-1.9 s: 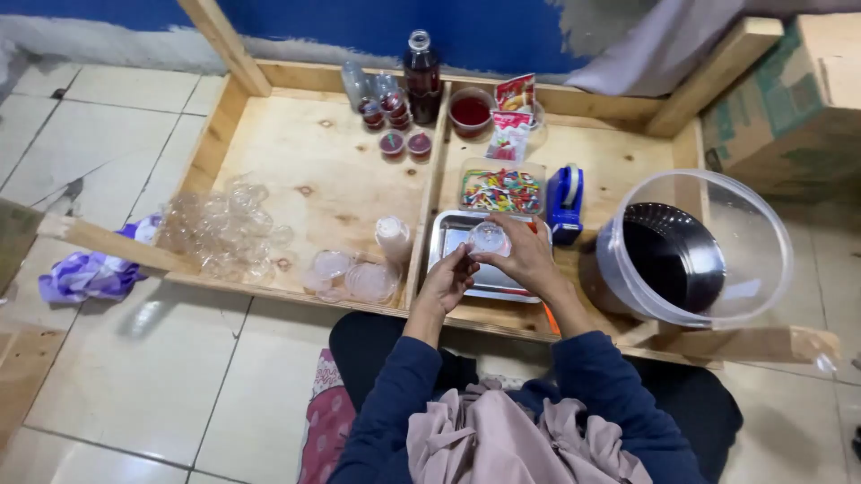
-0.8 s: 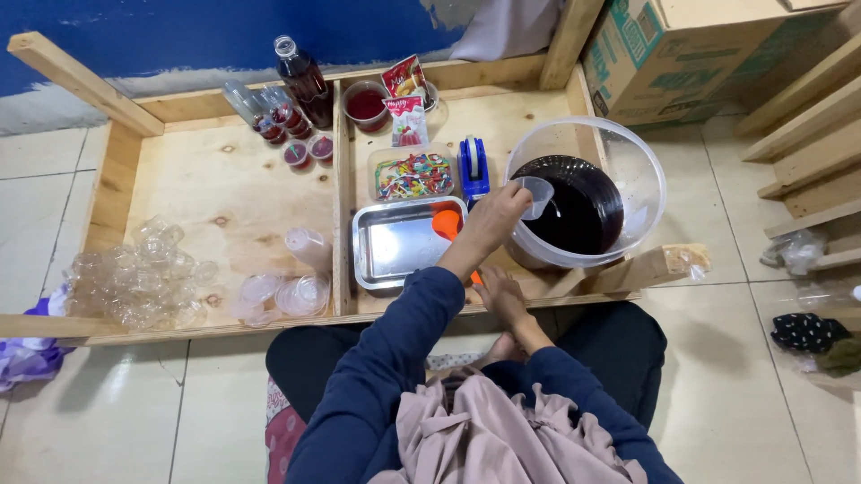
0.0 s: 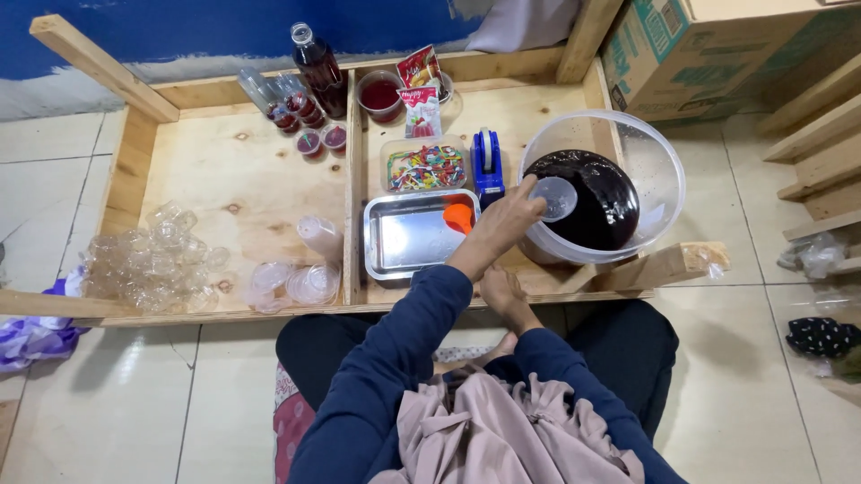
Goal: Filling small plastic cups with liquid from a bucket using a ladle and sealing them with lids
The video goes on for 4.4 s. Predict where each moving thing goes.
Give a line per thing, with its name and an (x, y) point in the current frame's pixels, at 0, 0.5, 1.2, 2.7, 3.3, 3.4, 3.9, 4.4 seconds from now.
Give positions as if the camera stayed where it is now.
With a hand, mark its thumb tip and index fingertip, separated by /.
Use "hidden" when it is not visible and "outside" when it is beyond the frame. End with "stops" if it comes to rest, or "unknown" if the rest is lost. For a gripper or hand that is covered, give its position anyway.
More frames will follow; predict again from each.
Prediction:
small clear plastic cup: (554, 199) (568, 176) (552, 176) (550, 188) stops
orange plastic ladle: (468, 241) (495, 254) (602, 226) (573, 230) (583, 191) (585, 185) (574, 229) (587, 186)
left hand: (543, 213)/(536, 209) (562, 191)/(553, 186) (565, 192)/(539, 152) (564, 209)/(536, 165) stops
right hand: (482, 278)/(481, 276) (522, 282)/(521, 269) (616, 243)/(616, 237) (580, 230)/(576, 229) (601, 189)/(604, 194) (590, 189)/(591, 192) (576, 228)/(576, 227) (598, 190)/(597, 187)

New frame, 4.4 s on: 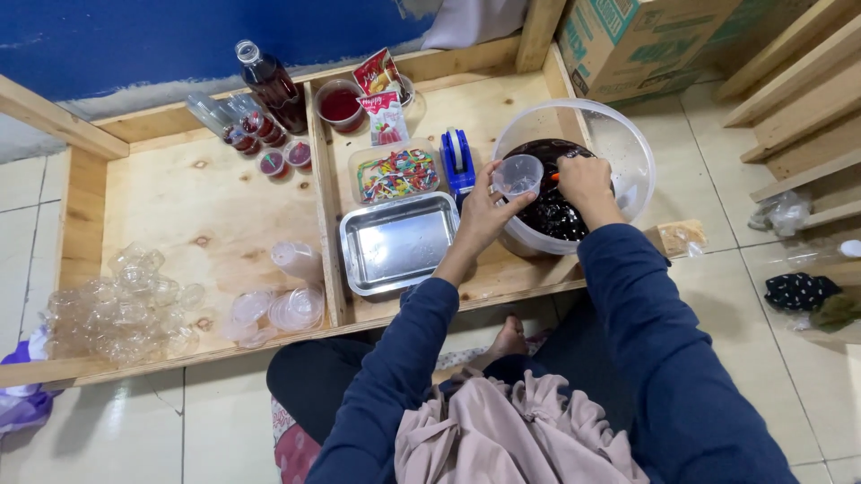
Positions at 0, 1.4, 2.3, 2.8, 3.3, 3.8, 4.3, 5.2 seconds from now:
small clear plastic cup: (518, 177) (517, 177) (519, 177) (521, 178) (522, 179) (520, 178) (510, 175) (476, 205)
orange plastic ladle: (556, 176) hidden (558, 199) (547, 210) (535, 223) (551, 199) (560, 189) (583, 194)
left hand: (534, 195)/(497, 157) (534, 195)/(497, 159) (536, 196)/(499, 160) (538, 196)/(501, 157) (540, 197)/(504, 157) (536, 193)/(500, 157) (530, 195)/(490, 158) (499, 223)/(458, 189)
right hand: (568, 175)/(566, 172) (565, 174)/(567, 175) (570, 189)/(568, 190) (567, 195)/(568, 199) (530, 208)/(542, 217) (541, 198)/(540, 198) (570, 187)/(567, 186) (629, 182)/(628, 170)

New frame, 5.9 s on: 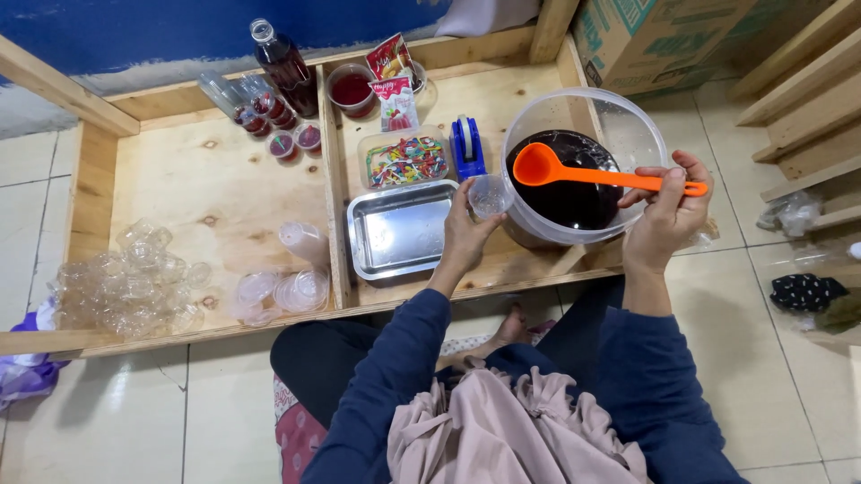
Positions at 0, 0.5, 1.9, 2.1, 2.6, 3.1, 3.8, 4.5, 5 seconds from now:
orange plastic ladle: (603, 176) (566, 188) (557, 185) (557, 189) (585, 182) (574, 182) (528, 200) (581, 177) (555, 191)
right hand: (682, 171)/(682, 154) (629, 190)/(627, 172) (571, 184)/(571, 173) (582, 181)/(581, 173) (656, 176)/(651, 168) (645, 182)/(639, 171) (562, 236)/(557, 225) (632, 184)/(623, 181) (587, 184)/(582, 185)

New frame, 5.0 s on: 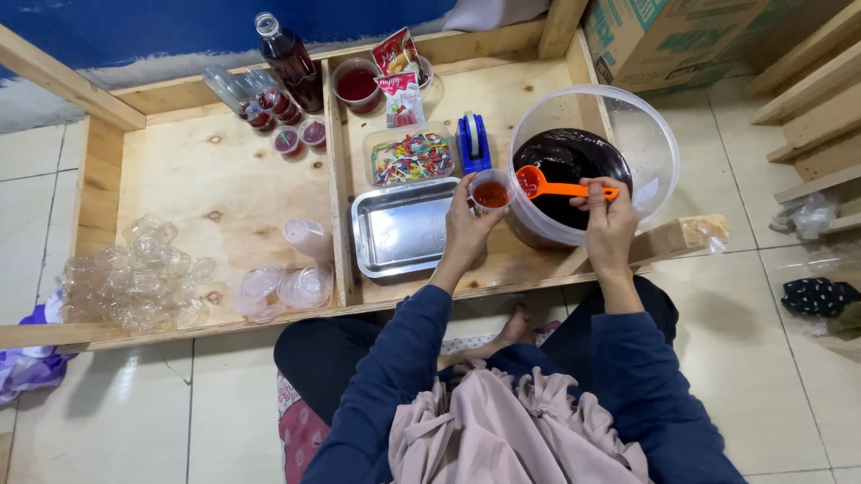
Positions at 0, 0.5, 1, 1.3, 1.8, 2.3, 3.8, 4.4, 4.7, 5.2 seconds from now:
small clear plastic cup: (491, 192) (492, 193) (493, 193) (491, 195) (492, 194) (494, 195) (491, 197) (478, 198) (464, 200) (427, 209)
orange plastic ladle: (564, 188) (596, 182) (596, 182) (575, 187) (565, 191) (556, 200) (587, 195) (559, 195) (516, 204) (462, 219)
left hand: (508, 210)/(474, 171) (511, 212)/(476, 172) (510, 214)/(480, 173) (513, 212)/(478, 172) (513, 211)/(477, 173) (512, 212)/(477, 172) (511, 216)/(477, 177) (499, 215)/(464, 178) (484, 214)/(448, 181) (447, 220)/(409, 190)
right hand: (597, 182)/(592, 182) (674, 182)/(662, 179) (670, 189)/(661, 180) (643, 197)/(631, 190) (620, 214)/(608, 207) (602, 254)/(595, 242) (642, 196)/(632, 190) (614, 215)/(606, 209) (552, 242)/(546, 236) (491, 282)/(484, 268)

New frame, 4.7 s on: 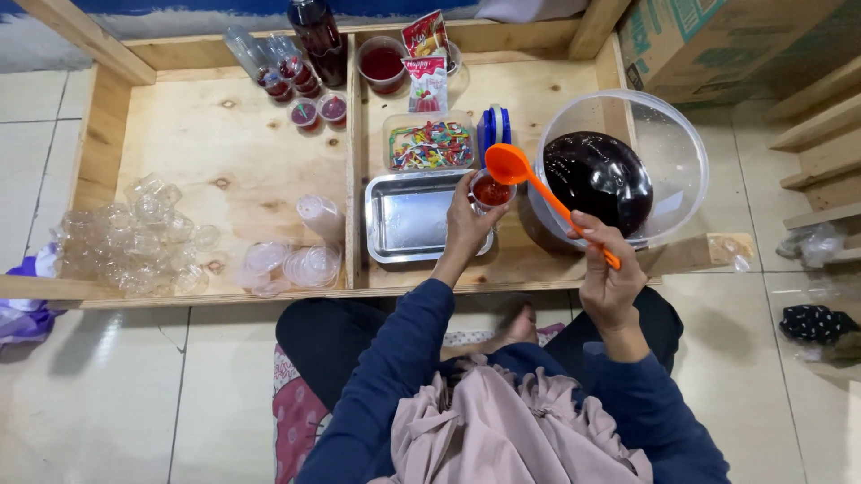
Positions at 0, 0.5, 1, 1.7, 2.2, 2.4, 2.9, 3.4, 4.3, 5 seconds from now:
small clear plastic cup: (490, 191) (452, 196) (428, 205) (410, 226) (410, 229) (415, 230) (427, 231) (427, 231) (419, 229) (419, 229)
orange plastic ladle: (550, 199) (495, 209) (467, 229) (471, 218) stops
left hand: (508, 207)/(474, 169) (471, 209)/(434, 175) (448, 215)/(412, 187) (429, 235)/(391, 210) (427, 240)/(393, 216) (431, 241)/(398, 214) (439, 242)/(413, 214) (429, 244)/(414, 216) (315, 263)/(303, 252) (306, 271)/(295, 262)
right hand: (590, 241)/(583, 234) (525, 275)/(518, 260) (483, 289)/(473, 277) (472, 251)/(465, 240) (462, 278)/(462, 251) (458, 276)/(460, 248) (448, 219)/(447, 215) (442, 217)/(439, 227) (339, 258)/(333, 252) (322, 256)/(308, 242)

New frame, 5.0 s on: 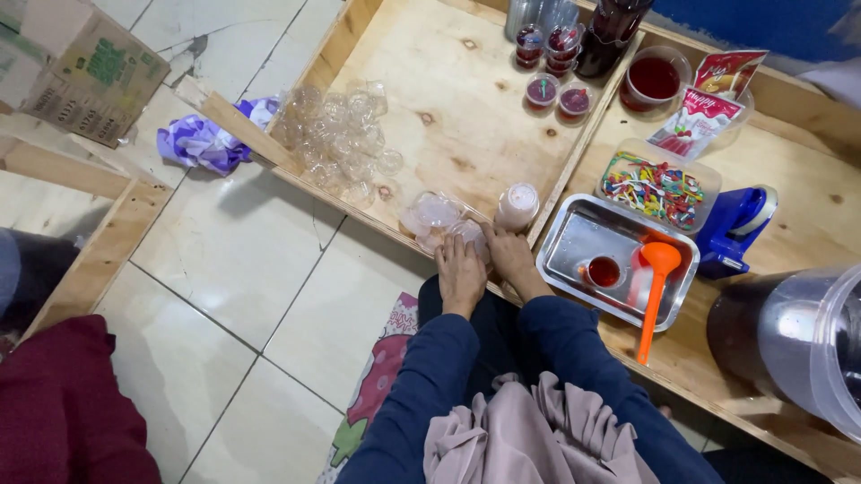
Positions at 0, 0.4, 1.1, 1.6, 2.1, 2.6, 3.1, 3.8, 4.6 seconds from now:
clear round plastic lid: hidden hidden (609, 277) (640, 290) (642, 284) (614, 267) (608, 269) stops
left hand: (478, 256)/(472, 243) (477, 251)/(480, 244) (494, 259)/(505, 247) (608, 266)/(605, 271) (623, 264)/(622, 265) (595, 277)/(594, 252) (594, 277)/(599, 253) (589, 280)/(598, 257) (588, 273)/(599, 258)
right hand: (488, 244)/(484, 225) (494, 243)/(496, 236) (603, 272)/(604, 266) (653, 295)/(660, 288) (657, 303)/(660, 297) (630, 277)/(636, 267) (622, 277)/(628, 265) (605, 294)/(613, 259) (605, 294)/(617, 262)

